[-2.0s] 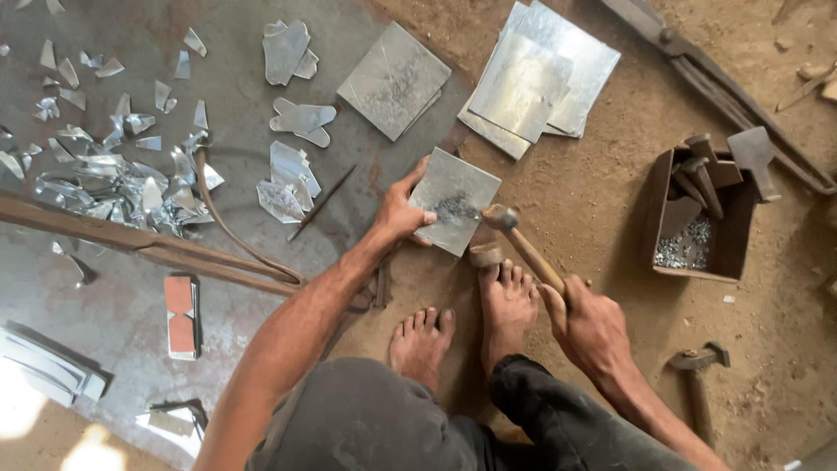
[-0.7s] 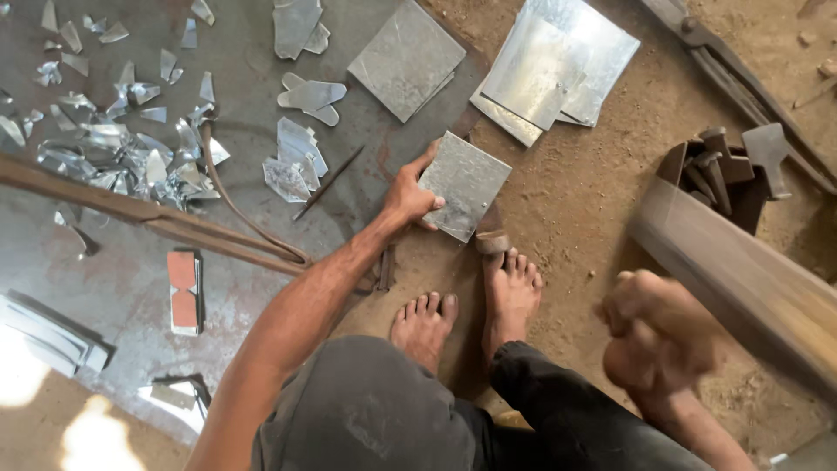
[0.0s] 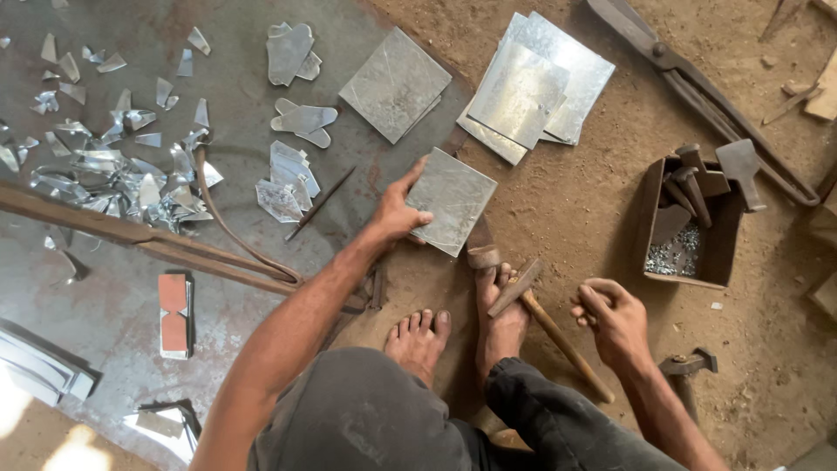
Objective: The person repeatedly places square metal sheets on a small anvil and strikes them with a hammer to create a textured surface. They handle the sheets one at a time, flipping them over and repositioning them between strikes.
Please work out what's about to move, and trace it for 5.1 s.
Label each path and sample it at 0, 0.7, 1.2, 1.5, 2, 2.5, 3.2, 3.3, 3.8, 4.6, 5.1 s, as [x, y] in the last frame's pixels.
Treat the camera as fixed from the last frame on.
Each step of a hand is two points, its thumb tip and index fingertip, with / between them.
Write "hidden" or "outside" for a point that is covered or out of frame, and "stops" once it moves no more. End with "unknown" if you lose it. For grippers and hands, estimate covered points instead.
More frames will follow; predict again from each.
wooden-handled hammer: [547, 321] [547, 321] [562, 305] [538, 268] [518, 240] [540, 252] [547, 303] [551, 320] [557, 331] stops
stack of square metal sheets: [451, 201] [450, 195] [458, 199] [459, 199] [462, 198] [464, 197] [465, 200] [471, 190] [518, 101] stops
stack of square metal sheets: [395, 84] [395, 84] [395, 84] [395, 84] [395, 84] [395, 84] [395, 84] [395, 84] [404, 82] [523, 198] [481, 206]
left hand: [430, 216]/[427, 157] [428, 215]/[429, 149] [432, 216]/[435, 156] [435, 215]/[442, 154] [436, 209]/[440, 157] [437, 209]/[443, 158] [436, 210]/[443, 155] [451, 201]/[459, 136] [409, 145]/[367, 49] [459, 165]/[518, 146] [468, 192]/[473, 155]
right hand: [588, 290]/[584, 283] [529, 249]/[534, 231] [574, 358]/[588, 347] [544, 297]/[550, 299] [545, 299]/[553, 299] [560, 293]/[577, 290] [560, 340]/[574, 341] [574, 345]/[581, 341] [570, 309]/[569, 308] [525, 254]/[526, 212] [486, 236]/[492, 231]

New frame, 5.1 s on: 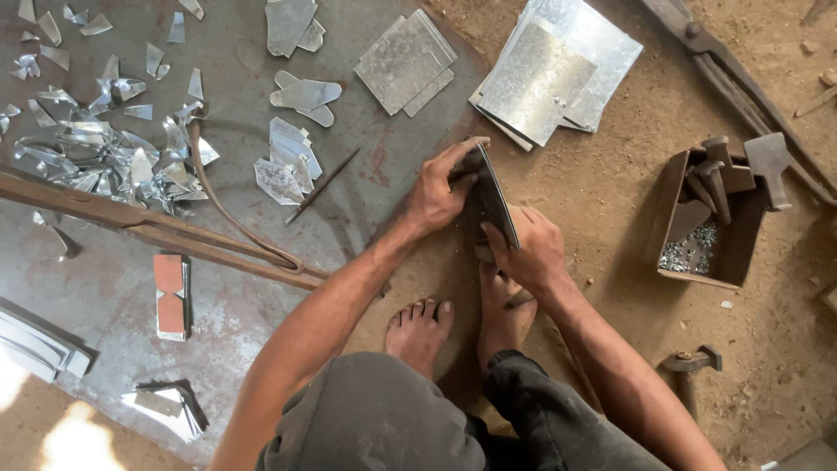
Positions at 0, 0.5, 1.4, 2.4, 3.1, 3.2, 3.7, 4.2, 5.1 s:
wooden-handled hammer: [565, 343] [565, 343] hidden [543, 267] [615, 350] [545, 269] [541, 256] [536, 262] [562, 281]
stack of square metal sheets: [492, 196] [525, 191] [480, 199] [459, 195] stops
left hand: [476, 179]/[484, 140] [478, 180]/[457, 124] [470, 218]/[429, 147] [436, 210]/[440, 147] [440, 205]/[440, 144] [439, 205]/[439, 144] [441, 201]/[442, 140] [440, 203]/[439, 147] [437, 205]/[436, 149]
right hand: [494, 226]/[500, 221] [522, 227]/[517, 229] [474, 263]/[536, 195] [556, 310]/[567, 317] [510, 272]/[508, 252] [540, 292]/[542, 268] [554, 305]/[561, 304] [553, 306]/[563, 301] [563, 311]/[569, 309]

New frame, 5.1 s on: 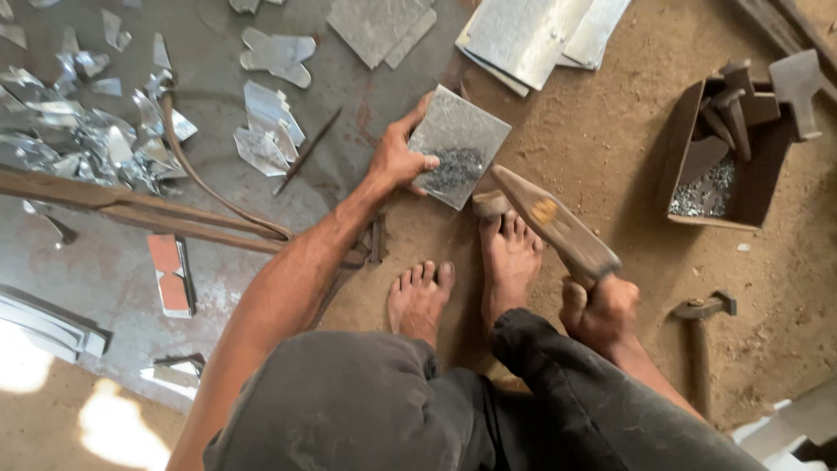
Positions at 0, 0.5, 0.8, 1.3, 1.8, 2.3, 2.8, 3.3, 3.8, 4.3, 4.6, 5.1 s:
wooden-handled hammer: [562, 235] [532, 202] [532, 204] [547, 228] [535, 205] [655, 274] [609, 234] [601, 237] [601, 237] [607, 249] [564, 220] [547, 240]
left hand: [433, 164]/[429, 103] [434, 160]/[430, 93] [434, 161]/[429, 95] [433, 164]/[428, 100] [433, 161]/[429, 95] [439, 159]/[432, 95] [439, 161]/[434, 96] [433, 166]/[432, 96] [432, 155]/[422, 78] [435, 162]/[437, 88] [435, 163]/[442, 89] [441, 158]/[445, 94]
right hand: [567, 266]/[574, 263] [552, 256]/[573, 268] [553, 261]/[570, 270] [559, 260]/[568, 255] [548, 256]/[570, 264] [514, 220]/[519, 202] [612, 259]/[623, 253] [520, 213]/[525, 206] [497, 182]/[500, 160] [616, 306]/[627, 300] [580, 281]/[587, 283] [554, 262]/[564, 250]

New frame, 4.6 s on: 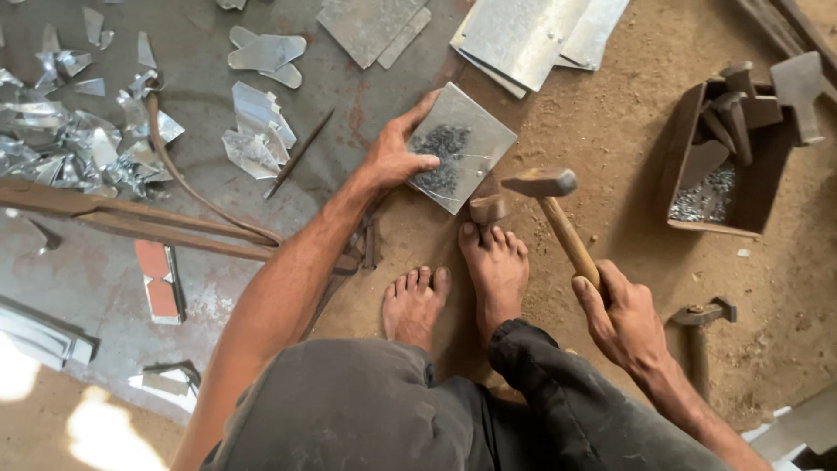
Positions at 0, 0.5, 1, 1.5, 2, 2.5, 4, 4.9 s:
wooden-handled hammer: [562, 225] [545, 247] [527, 203] [537, 218] [549, 223] [525, 203] [563, 300] [563, 300]
stack of square metal sheets: [459, 148] [462, 144] [463, 144] [465, 142] [464, 143] [464, 145] [523, 22] [523, 22]
stack of smaller rectangular metal sheets: [371, 21] [371, 21] [371, 21] [371, 21] [371, 21] [371, 21] [371, 21] [390, 13]
left hand: [431, 165]/[438, 90] [437, 160]/[441, 95] [441, 154]/[443, 88] [441, 157]/[442, 96] [439, 155]/[440, 95] [440, 156]/[443, 88] [385, 64]/outside [377, 31]/outside
right hand: [578, 286]/[585, 288] [552, 267]/[562, 255] [552, 254]/[569, 259] [552, 254]/[570, 255] [558, 257]/[566, 258] [551, 253]/[570, 253] [589, 294]/[594, 284] [572, 267]/[577, 256]

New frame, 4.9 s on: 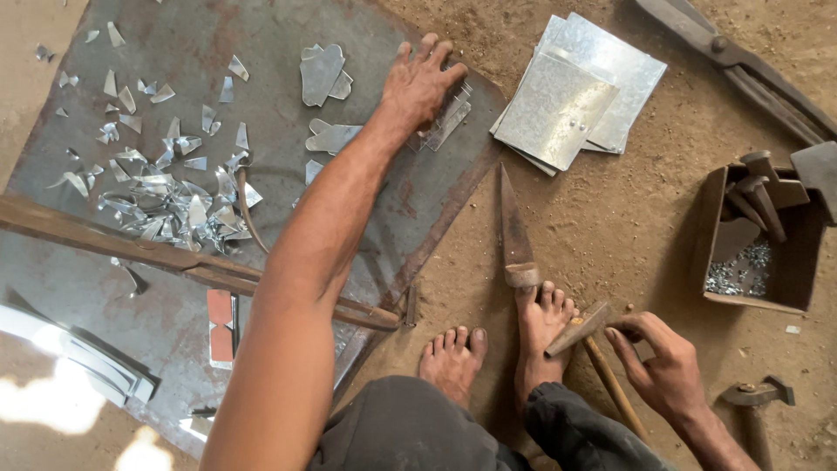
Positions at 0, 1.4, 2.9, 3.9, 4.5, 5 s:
wooden-handled hammer: [602, 364] [602, 364] [602, 364] [602, 364] [602, 326] [593, 321]
stack of smaller rectangular metal sheets: [439, 109] [521, 230] [479, 184] [489, 220] stops
left hand: [424, 116]/[464, 67] [528, 245]/[519, 191] [482, 193]/[487, 165] [465, 250]/[482, 178] [472, 239]/[488, 181] [473, 230]/[490, 180]
right hand: [609, 335]/[614, 325] [522, 238]/[529, 240] [784, 270]/[781, 268] [585, 307]/[593, 291] [622, 375]/[635, 365] [591, 337]/[594, 331]

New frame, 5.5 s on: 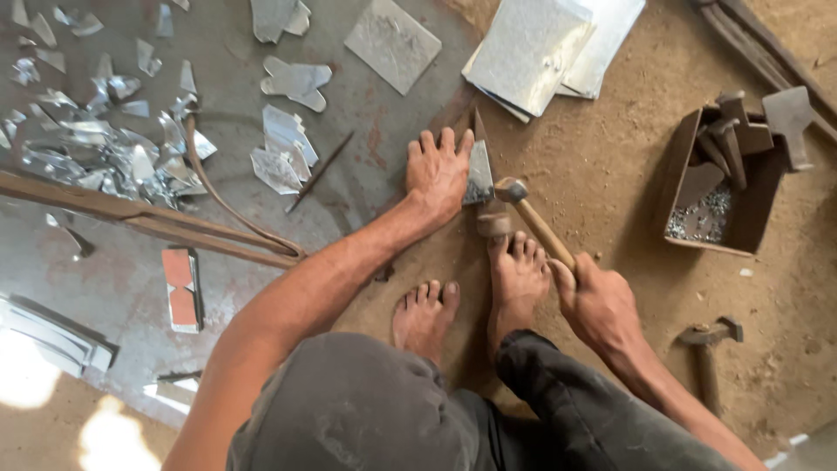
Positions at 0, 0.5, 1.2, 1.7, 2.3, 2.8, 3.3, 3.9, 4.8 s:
wooden-handled hammer: [539, 229] [579, 276] [539, 243] [550, 227] [532, 224] [528, 279] [528, 279] [528, 279] [575, 286]
stack of smaller rectangular metal sheets: [469, 174] [471, 173] [471, 173] [472, 173] [478, 170] [514, 184] [478, 182] [472, 156] [476, 162]
left hand: [452, 174]/[467, 128] [452, 171]/[465, 132] [453, 173]/[467, 131] [453, 172]/[467, 129] [461, 173]/[474, 131] [518, 213]/[523, 128] [466, 157]/[481, 159] [459, 208]/[499, 145] [470, 215]/[502, 151]
right hand: [560, 274]/[573, 279] [566, 284]/[565, 287] [553, 276]/[572, 278] [563, 262]/[583, 265] [547, 244]/[567, 249] [518, 231]/[520, 221] [479, 229]/[490, 195] [532, 211]/[535, 207] [587, 337]/[600, 335]

